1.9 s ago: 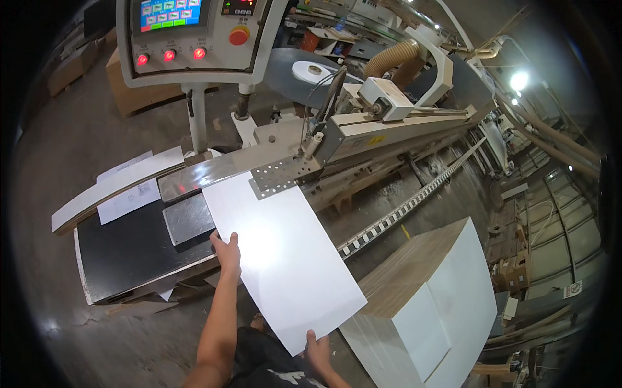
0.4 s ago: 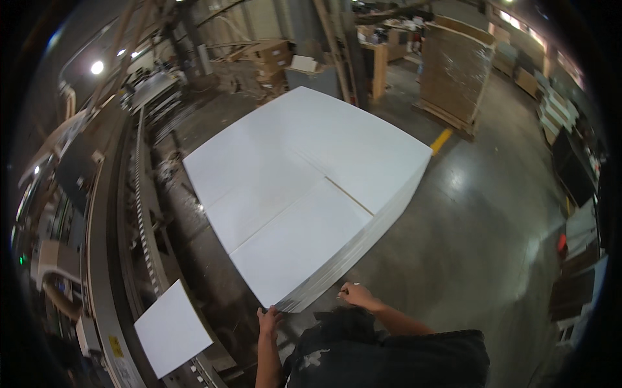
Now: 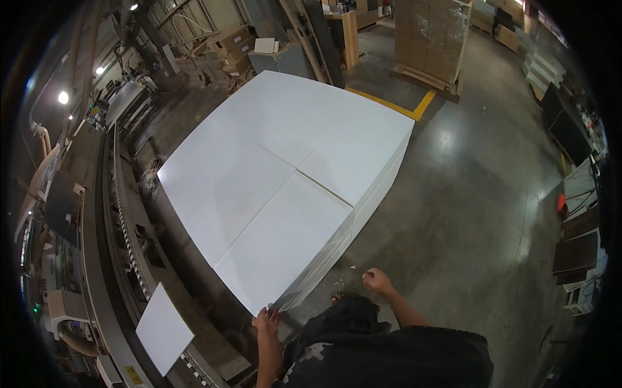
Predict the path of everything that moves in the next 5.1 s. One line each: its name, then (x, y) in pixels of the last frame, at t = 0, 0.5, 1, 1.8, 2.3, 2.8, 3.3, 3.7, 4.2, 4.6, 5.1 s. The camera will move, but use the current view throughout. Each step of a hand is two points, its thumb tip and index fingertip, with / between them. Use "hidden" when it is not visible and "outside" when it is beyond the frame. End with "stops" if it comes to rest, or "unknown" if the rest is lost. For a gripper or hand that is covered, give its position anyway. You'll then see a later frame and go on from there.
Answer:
white rectangular panel: (282, 241) (273, 246) (271, 336) outside outside outside outside (176, 385) (114, 215) stops
left hand: (263, 309)/(265, 310) (273, 325)/(270, 328) (293, 384)/(293, 384) outside outside outside outside outside (196, 379)/(194, 379) (257, 328)/(263, 327) (282, 329)/(282, 332)
right hand: (363, 276)/(366, 275) (344, 235)/(345, 235) (327, 250)/(336, 236) (309, 382)/(307, 374) outside outside/(286, 382) (247, 382)/(257, 368) (229, 360)/(242, 352) (270, 325)/(261, 316) (277, 326)/(266, 321) (314, 252)/(309, 236)

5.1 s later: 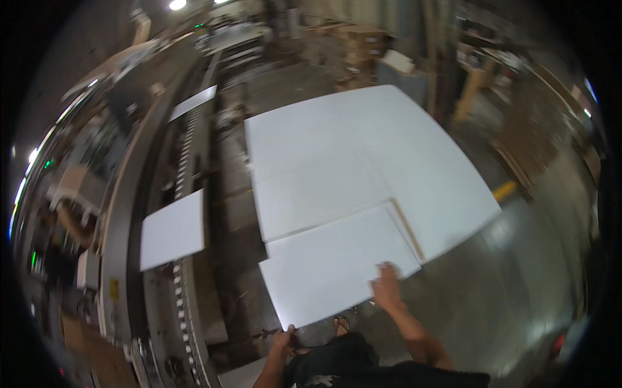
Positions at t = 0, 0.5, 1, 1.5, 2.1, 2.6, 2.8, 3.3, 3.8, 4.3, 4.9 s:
white rectangular panel: (335, 262) (292, 324) (226, 387) outside (197, 373) (187, 344) (189, 327) (191, 291) (153, 210) stops
white rectangular panel: hidden hidden (330, 265) (330, 265) (330, 265) (330, 265) (330, 265) (330, 265) (341, 262) (343, 266) (288, 335)
left hand: (292, 326)/(290, 328) (248, 378)/(253, 380) outside outside outside (191, 365)/(195, 375) (188, 350)/(191, 361) (189, 328)/(187, 327) (265, 318)/(267, 316) (297, 325)/(292, 325) (246, 387)/(246, 386)
right hand: (374, 283)/(380, 266) (373, 296)/(381, 290) (301, 348)/(303, 348) outside (250, 382)/(256, 377) (237, 348)/(255, 347) (232, 331)/(247, 325) (276, 331)/(282, 317) (293, 317)/(291, 308) (353, 304)/(357, 286) (371, 299)/(371, 302)

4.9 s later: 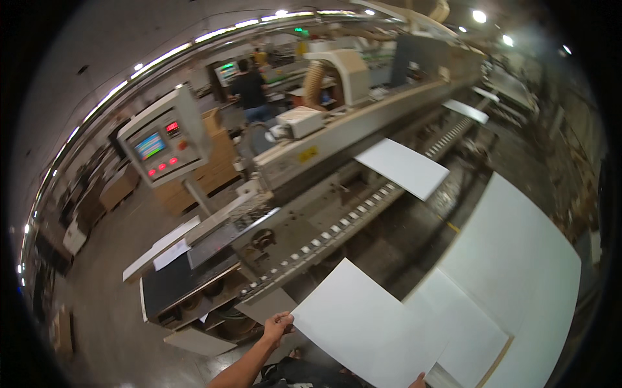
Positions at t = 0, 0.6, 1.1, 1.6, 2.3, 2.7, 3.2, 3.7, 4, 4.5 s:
white rectangular panel: (369, 328) (261, 292) (252, 278) (264, 275) (295, 253) (325, 238) (414, 140) stops
white rectangular panel: (462, 325) (462, 325) (462, 325) (462, 325) (462, 325) (462, 325) (462, 325) (457, 324) (463, 340) (453, 330)
left hand: (291, 316)/(289, 315) (224, 299)/(225, 298) (229, 293)/(230, 290) (236, 288)/(238, 288) (259, 264)/(259, 266) (283, 243)/(282, 247) (312, 235)/(310, 224) (392, 315)/(392, 303) (395, 322)/(392, 308) (384, 313)/(381, 314)
right hand: (423, 372)/(417, 374) (317, 345)/(321, 344) (269, 339)/(273, 334) (274, 330)/(283, 328) (312, 303)/(327, 313) (340, 278)/(349, 289) (355, 367)/(361, 372) outside outside outside

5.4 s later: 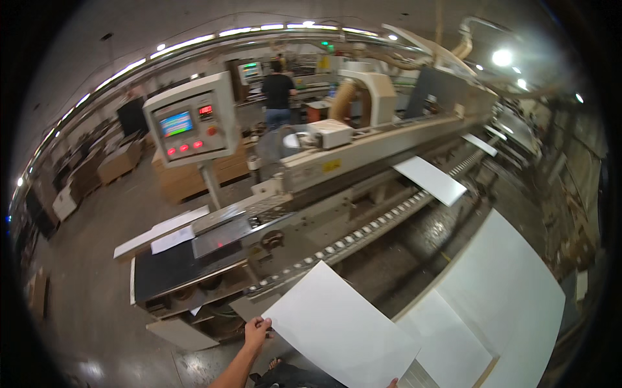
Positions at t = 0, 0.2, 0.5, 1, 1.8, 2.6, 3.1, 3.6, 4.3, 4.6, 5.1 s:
white rectangular panel: (340, 328) (301, 312) (266, 294) (258, 278) (294, 264) (347, 237) (463, 158) stops
white rectangular panel: (447, 339) (447, 339) (447, 339) (447, 339) (447, 339) (447, 339) (447, 339) (448, 350) (413, 348) (372, 334) (287, 298)
left hand: (269, 320)/(269, 323) (239, 310)/(239, 314) (235, 311)/(235, 315) (235, 293)/(235, 295) (263, 273)/(259, 278) (312, 245)/(310, 251) (382, 307)/(380, 306) (388, 331)/(381, 327) (332, 338)/(331, 333) (290, 319)/(288, 312) (233, 294)/(237, 298)
right hand: (396, 375)/(389, 376) (373, 363)/(367, 366) (321, 351)/(324, 349) (272, 336)/(276, 341) (307, 315)/(311, 325) (364, 310)/(354, 319) outside outside outside (410, 381)/(400, 387) (354, 354)/(354, 357)

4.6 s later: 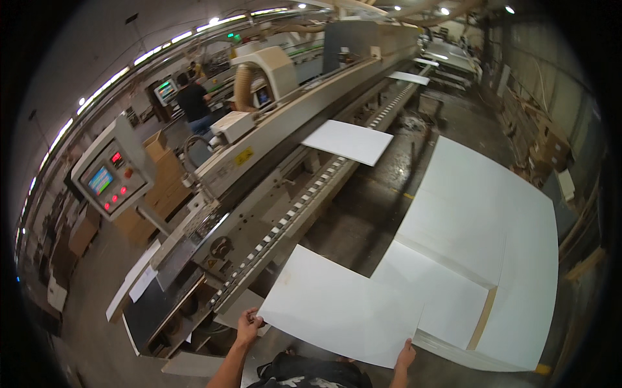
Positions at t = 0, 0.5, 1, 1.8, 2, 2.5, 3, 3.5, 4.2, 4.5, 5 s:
white rectangular panel: (340, 308) (250, 298) (221, 288) (237, 266) (249, 257) (276, 230) (342, 136) stops
white rectangular panel: (435, 293) (435, 293) (435, 293) (435, 293) (435, 293) (435, 293) (435, 293) (429, 292) (425, 299) (395, 313) (311, 306)
left hand: (259, 317)/(256, 311) (206, 311)/(211, 313) (213, 308)/(216, 309) (218, 287)/(220, 291) (225, 278)/(226, 283) (247, 250)/(246, 254) (278, 250)/(277, 242) (363, 296)/(363, 290) (351, 309)/(347, 308) (314, 320)/(313, 320) (232, 312)/(233, 310)
right hand: (409, 339)/(402, 347) (336, 331)/(339, 333) (252, 339)/(258, 339) (270, 316)/(284, 313) (281, 303)/(293, 301) (297, 269)/(308, 277) (324, 301)/(329, 305) (387, 369)/(386, 371) (439, 361)/(439, 364) (446, 340)/(456, 341) (388, 339)/(382, 345)

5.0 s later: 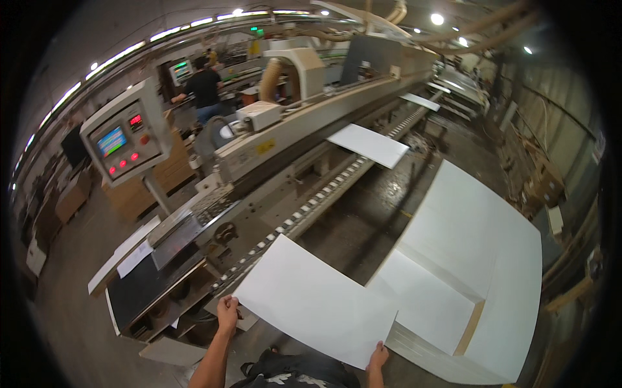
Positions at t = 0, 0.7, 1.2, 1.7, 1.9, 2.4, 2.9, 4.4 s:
white rectangular panel: (315, 301) (236, 277) (238, 266) (263, 251) (273, 242) (291, 224) (358, 140) (358, 140)
white rectangular panel: (426, 301) (426, 301) (426, 301) (426, 301) (426, 301) (426, 301) (422, 308) (340, 304)
left hand: (235, 298)/(235, 297) (208, 292)/(203, 287) (210, 283)/(203, 277) (230, 261)/(223, 256) (237, 256)/(229, 251) (254, 229)/(246, 226) (306, 238)/(305, 232) (269, 304)/(267, 305)
right hand: (382, 341)/(375, 347) (269, 330)/(277, 327) (263, 317)/(272, 314) (292, 294)/(302, 292) (294, 284)/(304, 288) (354, 302)/(362, 295) (349, 324)/(357, 309) (403, 347)/(398, 352)

